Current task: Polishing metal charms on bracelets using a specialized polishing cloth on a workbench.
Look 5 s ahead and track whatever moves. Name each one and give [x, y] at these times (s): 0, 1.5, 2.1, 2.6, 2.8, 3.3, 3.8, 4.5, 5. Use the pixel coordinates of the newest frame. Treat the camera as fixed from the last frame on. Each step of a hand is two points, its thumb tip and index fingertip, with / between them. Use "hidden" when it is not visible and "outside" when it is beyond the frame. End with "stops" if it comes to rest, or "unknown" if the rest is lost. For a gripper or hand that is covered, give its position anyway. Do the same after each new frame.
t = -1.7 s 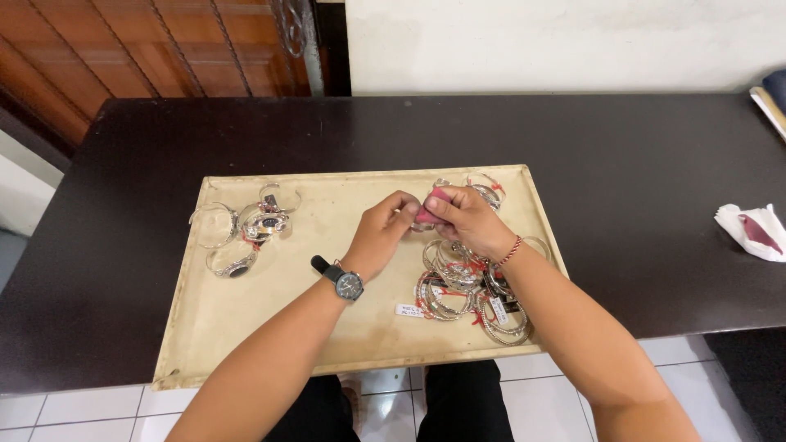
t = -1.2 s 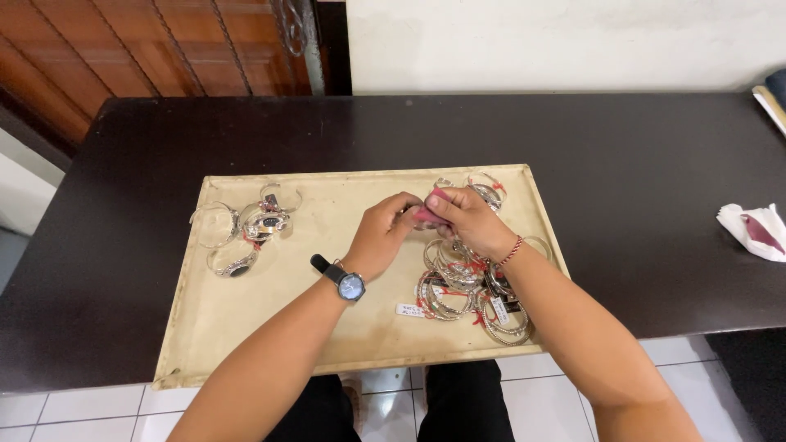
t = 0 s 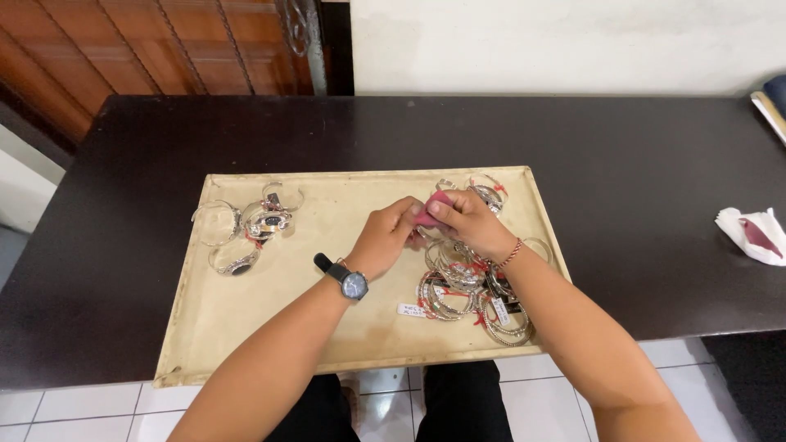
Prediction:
pink polishing cloth: [432, 210] [434, 217] [423, 226] [428, 226] [433, 225] [433, 227] [434, 227] [436, 213] [442, 208]
silver cuff bracelet with red-string tag: [419, 226] [417, 218] [406, 213] [408, 215] [410, 215] [409, 218] [410, 221] [424, 227] [428, 224]
left hand: [419, 206]/[430, 216] [410, 217]/[416, 213] [396, 200]/[403, 216] [398, 199]/[410, 214] [401, 199]/[412, 210] [401, 203]/[412, 204] [404, 202]/[412, 215] [414, 211]/[419, 223] [438, 229]/[431, 223]
right hand: [429, 203]/[434, 220] [430, 200]/[429, 213] [413, 227]/[410, 226] [417, 220]/[418, 226] [418, 212]/[423, 219] [419, 215]/[422, 225] [421, 209]/[426, 223] [431, 195]/[434, 218] [439, 187]/[442, 209]

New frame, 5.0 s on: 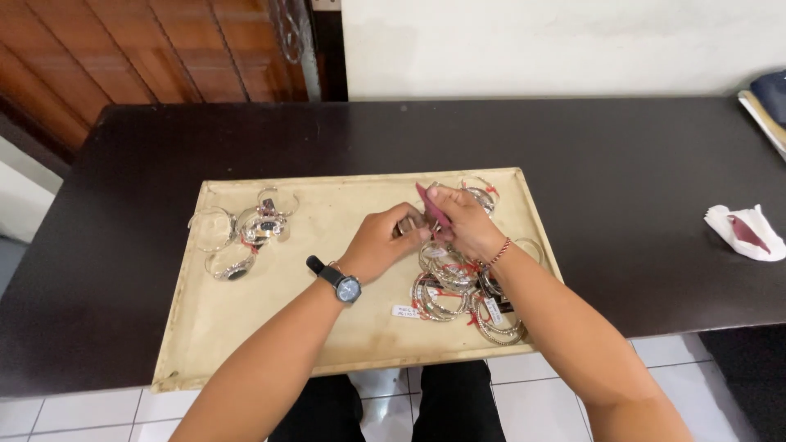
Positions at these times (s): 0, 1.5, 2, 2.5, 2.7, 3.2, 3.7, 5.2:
pink polishing cloth: [434, 210] [433, 218] [429, 215] [429, 216] [423, 218] [431, 218] [431, 226] [429, 220]
silver cuff bracelet with red-string tag: [420, 226] [418, 219] [417, 225] [416, 224] [412, 212] [415, 209] [413, 203] [414, 210]
left hand: [430, 231]/[423, 225] [425, 228]/[422, 223] [427, 231]/[425, 225] [424, 230]/[420, 223] [415, 216]/[415, 212] [418, 215]/[418, 211] [413, 211]/[413, 202] [422, 219]/[419, 214]
right hand: [430, 189]/[434, 211] [423, 194]/[428, 215] [421, 196]/[426, 217] [422, 195]/[425, 214] [414, 210]/[418, 209] [420, 205]/[423, 206] [419, 214]/[423, 211] [417, 211]/[423, 216]

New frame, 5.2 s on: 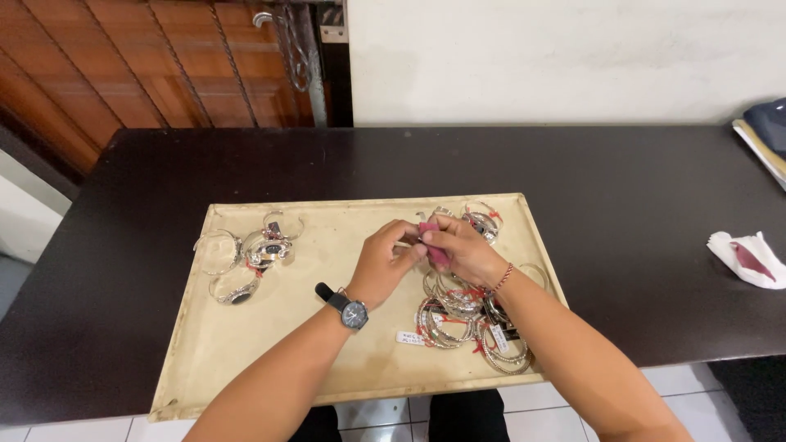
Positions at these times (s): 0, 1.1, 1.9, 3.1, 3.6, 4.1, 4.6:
pink polishing cloth: [434, 244] [433, 236] [433, 223] [432, 220] [429, 220] [438, 220] [442, 232]
left hand: [427, 243]/[424, 238] [416, 236]/[413, 228] [419, 237]/[413, 231] [427, 238]/[421, 232] [430, 243]/[424, 235] [421, 236]/[417, 229] [413, 231]/[410, 223]
right hand: [422, 235]/[427, 240] [422, 236]/[426, 233] [421, 232]/[422, 229] [429, 232]/[426, 224] [429, 232]/[427, 227] [429, 238]/[428, 221] [439, 229]/[434, 238]

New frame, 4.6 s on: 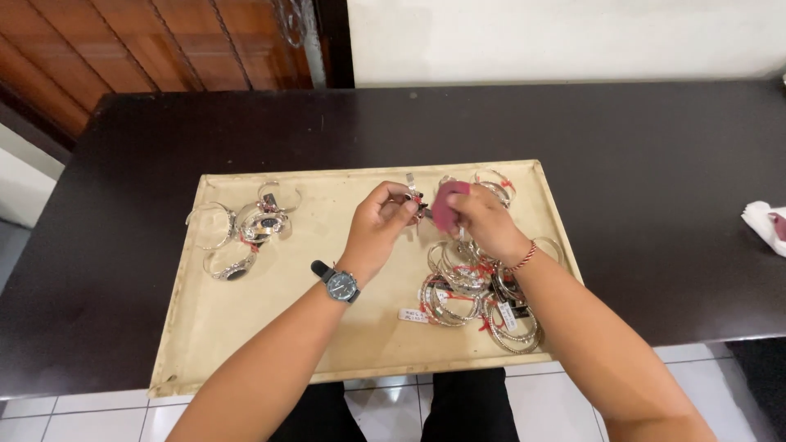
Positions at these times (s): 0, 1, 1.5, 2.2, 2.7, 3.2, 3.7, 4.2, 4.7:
pink polishing cloth: [448, 204] [438, 198] [434, 197] [440, 196] [453, 186] [501, 176] [515, 143] [507, 143] [504, 143]
silver cuff bracelet with red-string tag: [415, 201] [420, 201] [421, 207] [423, 207] [425, 204] [399, 205] [253, 229] stops
wide silver bracelet: [461, 266] [461, 266] [461, 266] [461, 266] [461, 266] [461, 266] [461, 266] [470, 261] [455, 225]
left hand: [416, 203]/[413, 194] [426, 212]/[422, 202] [426, 215]/[425, 197] [425, 214]/[426, 198] [423, 211]/[422, 198] [398, 226]/[404, 205] [252, 243]/[253, 220] [469, 294]/[463, 275] [434, 218]/[452, 222]
right hand: [444, 200]/[439, 210] [430, 202]/[431, 198] [432, 198]/[434, 195] [435, 202]/[434, 196] [447, 192]/[451, 185] [498, 182]/[506, 178] [515, 148]/[521, 145] [508, 148]/[515, 145] [505, 150]/[510, 146]

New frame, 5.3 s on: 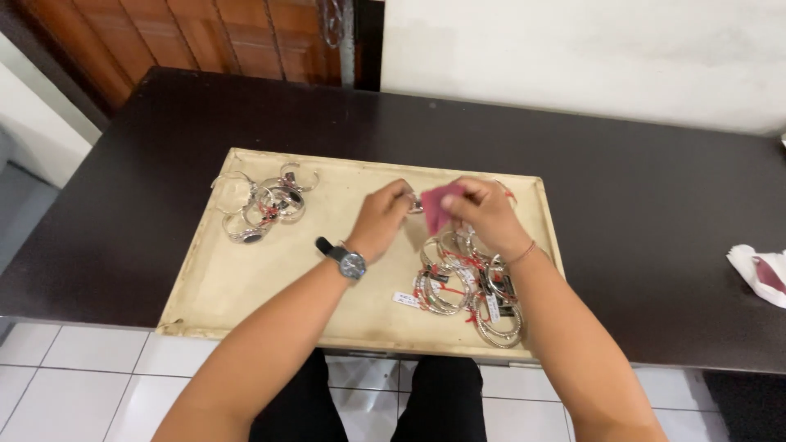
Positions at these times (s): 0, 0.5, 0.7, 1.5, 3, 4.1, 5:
pink polishing cloth: [440, 205] [427, 202] [421, 200] [401, 212] [419, 207] stops
wide silver bracelet: [414, 203] [410, 198] [404, 194] [390, 203] [403, 204] hidden hidden
left hand: [413, 196]/[416, 202] [412, 193]/[410, 206] [408, 192]/[406, 204] [382, 167]/[388, 203] [404, 187]/[409, 206] [407, 184]/[405, 211] [407, 185]/[410, 215]
right hand: [443, 202]/[447, 204] [463, 194]/[456, 169] [448, 186]/[443, 172] [398, 214]/[398, 212] [407, 209]/[407, 214] [414, 206]/[417, 209] [410, 208]/[413, 210]

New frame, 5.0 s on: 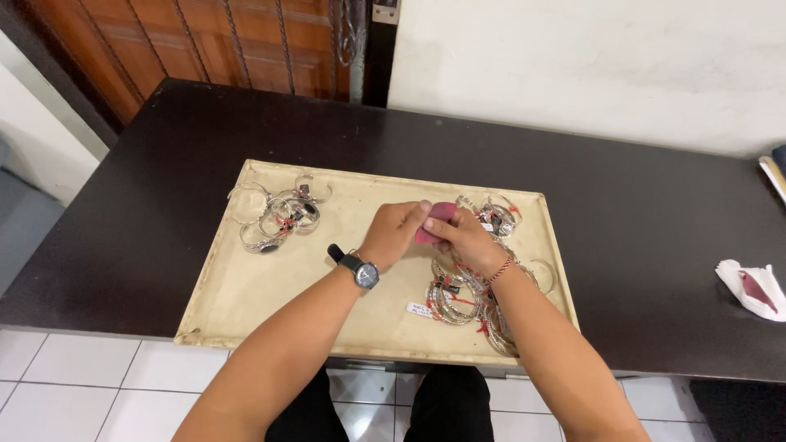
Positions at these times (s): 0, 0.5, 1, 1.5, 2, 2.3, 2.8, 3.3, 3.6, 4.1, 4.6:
left hand: [424, 200]/[425, 229] [411, 193]/[414, 217] [400, 183]/[408, 211] [416, 194]/[419, 216] [423, 203]/[430, 218] [406, 189]/[409, 211] [432, 204]/[417, 225] [426, 202]/[427, 226] [392, 178]/[409, 203] [397, 180]/[405, 212] [423, 187]/[422, 198]
right hand: [425, 222]/[427, 224] [428, 222]/[425, 219] [430, 222]/[426, 221] [429, 219]/[427, 223] [424, 225]/[425, 229] [427, 221]/[424, 227] [419, 237]/[422, 234] [428, 221]/[431, 227] [434, 219]/[431, 214] [427, 217]/[426, 218] [425, 216]/[426, 225]

